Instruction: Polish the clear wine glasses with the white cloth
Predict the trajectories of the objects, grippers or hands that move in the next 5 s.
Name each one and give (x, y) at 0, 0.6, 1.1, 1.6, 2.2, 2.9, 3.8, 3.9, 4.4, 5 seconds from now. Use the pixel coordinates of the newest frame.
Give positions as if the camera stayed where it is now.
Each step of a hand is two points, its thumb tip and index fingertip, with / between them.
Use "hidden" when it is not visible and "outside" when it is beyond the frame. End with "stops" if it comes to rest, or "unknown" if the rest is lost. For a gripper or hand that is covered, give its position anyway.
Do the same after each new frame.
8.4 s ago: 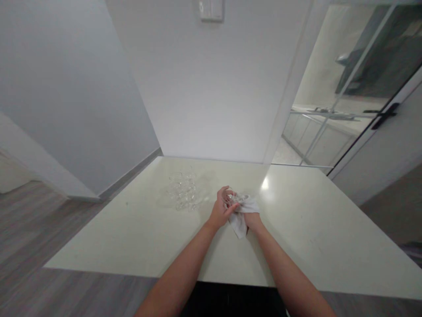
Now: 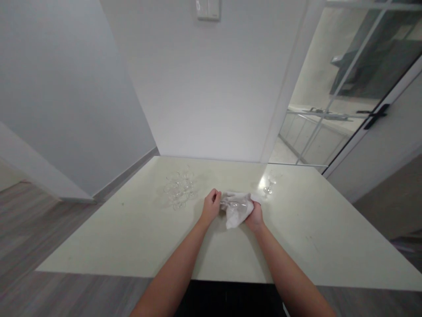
white cloth: (238, 210) (236, 211) (236, 208) (238, 209) (236, 210) (240, 206) (238, 206) (238, 208) (230, 218) (236, 210)
clear wine glass: (233, 203) (231, 201) (229, 202) (230, 203) (229, 204) (231, 201) (228, 199) (228, 201) (225, 202) (221, 200)
left hand: (221, 193)/(219, 201) (215, 191)/(214, 199) (213, 190)/(213, 199) (214, 191)/(215, 201) (214, 192)/(213, 202) (216, 190)/(215, 199) (229, 198)/(224, 198) (228, 198)/(227, 197) (226, 197)/(228, 193) (223, 194)/(221, 186)
right hand: (249, 197)/(241, 197) (242, 200)/(239, 197) (239, 201)/(236, 200) (240, 201)/(236, 201) (238, 203)/(236, 200) (239, 200)/(242, 195) (230, 211)/(229, 200) (229, 213)/(227, 202) (228, 214)/(226, 205) (228, 217)/(227, 206)

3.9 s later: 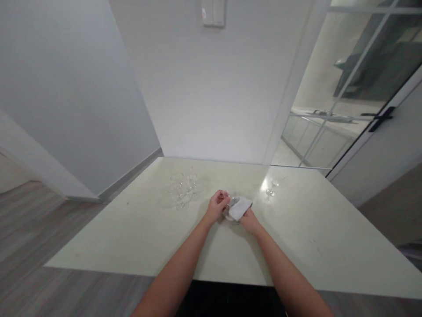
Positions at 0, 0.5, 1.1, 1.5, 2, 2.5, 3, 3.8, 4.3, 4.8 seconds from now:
white cloth: (239, 210) (232, 219) (237, 211) (232, 220) (232, 223) (241, 205) (241, 210) (236, 215) (233, 224) (236, 241)
clear wine glass: (230, 203) (227, 203) (223, 201) (230, 202) (228, 200) (220, 194) (227, 197) (220, 196) (227, 198) (237, 199)
left hand: (230, 199)/(229, 198) (228, 198)/(230, 194) (225, 195)/(223, 188) (231, 202)/(233, 192) (230, 200)/(231, 192) (212, 187)/(215, 185) (231, 201)/(224, 186) (228, 197)/(217, 183) (233, 200)/(224, 186) (239, 206)/(236, 199)
right hand: (231, 215)/(229, 203) (230, 215)/(228, 206) (229, 218)/(229, 207) (228, 215)/(224, 211) (230, 214)/(227, 213) (243, 200)/(239, 197) (239, 202)/(235, 199) (234, 211)/(232, 207) (228, 223)/(224, 215) (229, 245)/(223, 237)

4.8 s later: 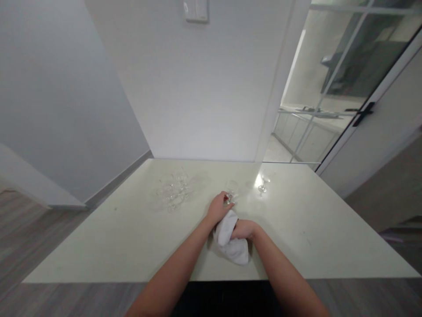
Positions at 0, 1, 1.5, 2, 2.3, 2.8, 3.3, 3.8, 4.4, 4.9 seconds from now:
white cloth: (230, 240) hidden hidden (235, 243) (227, 223) (229, 215) (231, 206) (228, 212) stops
clear wine glass: (230, 198) (264, 192) (268, 192) stops
clear wine glass: (171, 199) (171, 199) (171, 199) (171, 199) (171, 199) (171, 199) (171, 199) (171, 199) (168, 196) (201, 194)
left hand: (232, 204)/(230, 198) (258, 206)/(265, 203) (263, 209)/(269, 200) (262, 206)/(265, 197) (232, 184)/(236, 187) (226, 199)/(224, 202) (239, 215)/(238, 211) (186, 188)/(167, 189) (176, 188)/(156, 191) (209, 197)/(197, 186)

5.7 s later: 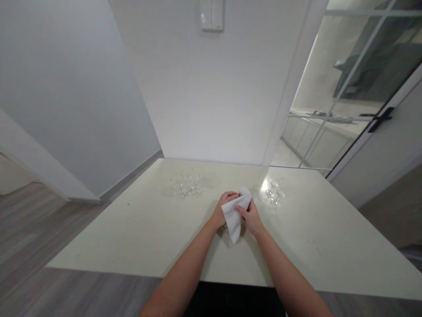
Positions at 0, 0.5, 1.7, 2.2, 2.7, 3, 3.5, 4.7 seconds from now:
white cloth: (235, 214) (246, 206) (238, 221) (236, 212) (235, 214) (235, 209) (237, 228) (238, 228)
clear wine glass: (231, 206) (240, 207) (230, 211) (231, 206) (230, 208) (228, 204) (236, 215) (234, 212)
left hand: (237, 203)/(240, 196) (239, 208)/(241, 206) (226, 201)/(224, 208) (222, 194)/(222, 202) (224, 192)/(225, 204) (219, 190)/(222, 201) (225, 194)/(223, 204) (223, 193)/(221, 203)
right hand: (238, 207)/(241, 195) (251, 197)/(254, 196) (240, 203)/(237, 202) (234, 211)/(238, 201) (235, 217)/(236, 204) (243, 204)/(238, 198) (234, 215)/(232, 213) (236, 210)/(234, 208)

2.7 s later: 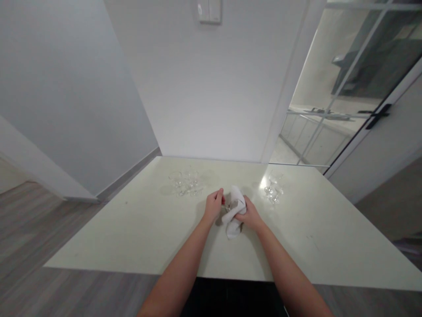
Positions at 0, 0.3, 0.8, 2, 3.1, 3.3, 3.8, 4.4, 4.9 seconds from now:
white cloth: (234, 211) (234, 206) (236, 225) (237, 225) (238, 223) (239, 209) (245, 209) (233, 222) (235, 223)
clear wine glass: (229, 205) (227, 202) (235, 212) (233, 209) (233, 210) (232, 200) (248, 192) (229, 198) (230, 199)
left hand: (223, 190)/(224, 202) (218, 188)/(221, 198) (224, 192)/(222, 202) (222, 190)/(220, 200) (224, 192)/(221, 202) (218, 189)/(218, 198) (234, 198)/(233, 200) (234, 200)/(234, 191) (236, 202)/(235, 194)
right hand: (234, 214)/(235, 201) (242, 201)/(237, 196) (233, 212)/(232, 210) (235, 207)/(233, 205) (233, 213)/(231, 205) (242, 200)/(232, 199) (238, 201)/(238, 196) (229, 216)/(228, 212) (233, 212)/(230, 212)

